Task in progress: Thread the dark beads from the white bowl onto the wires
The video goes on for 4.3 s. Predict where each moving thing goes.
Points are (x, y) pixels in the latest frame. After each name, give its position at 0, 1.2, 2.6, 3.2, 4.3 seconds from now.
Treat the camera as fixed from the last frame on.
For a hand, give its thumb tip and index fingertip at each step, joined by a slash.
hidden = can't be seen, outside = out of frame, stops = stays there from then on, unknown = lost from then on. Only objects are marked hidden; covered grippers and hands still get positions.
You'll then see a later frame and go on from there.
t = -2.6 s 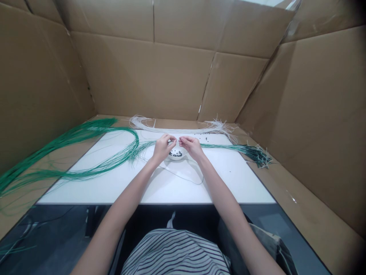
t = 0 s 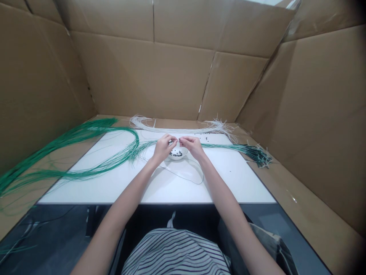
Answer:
right hand: (182, 140)/(180, 140) (185, 137)/(185, 137) (181, 142)/(182, 134) (186, 137)/(185, 136) (187, 136)/(186, 135)

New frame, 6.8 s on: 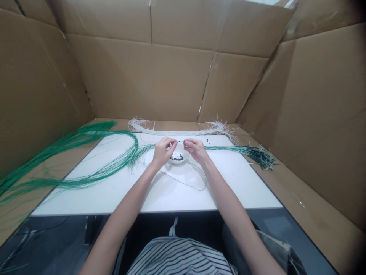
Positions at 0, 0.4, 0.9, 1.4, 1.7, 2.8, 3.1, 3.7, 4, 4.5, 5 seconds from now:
small dark bead: hidden hidden hidden (185, 142) (185, 142) (181, 143) (175, 140) (174, 140) (173, 139) (178, 140) (177, 141)
right hand: (186, 142)/(185, 141) (187, 141)/(186, 140) (187, 141)/(186, 140) (187, 141)/(186, 140) (187, 141)/(186, 140) (181, 146)/(180, 144) (177, 159)/(173, 153) (178, 156)/(175, 158) (181, 145)/(181, 142) (186, 139)/(186, 136) (186, 139)/(186, 136)

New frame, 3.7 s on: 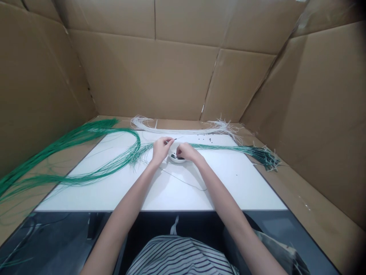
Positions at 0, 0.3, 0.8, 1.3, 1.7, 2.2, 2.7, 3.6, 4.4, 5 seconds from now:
right hand: (180, 155)/(177, 156) (184, 143)/(183, 141) (189, 137)/(189, 135) (189, 137)/(189, 135) (189, 137)/(189, 135) (189, 137)/(189, 135) (189, 137)/(189, 135) (187, 138)/(187, 134) (185, 141)/(183, 136) (177, 158)/(173, 160)

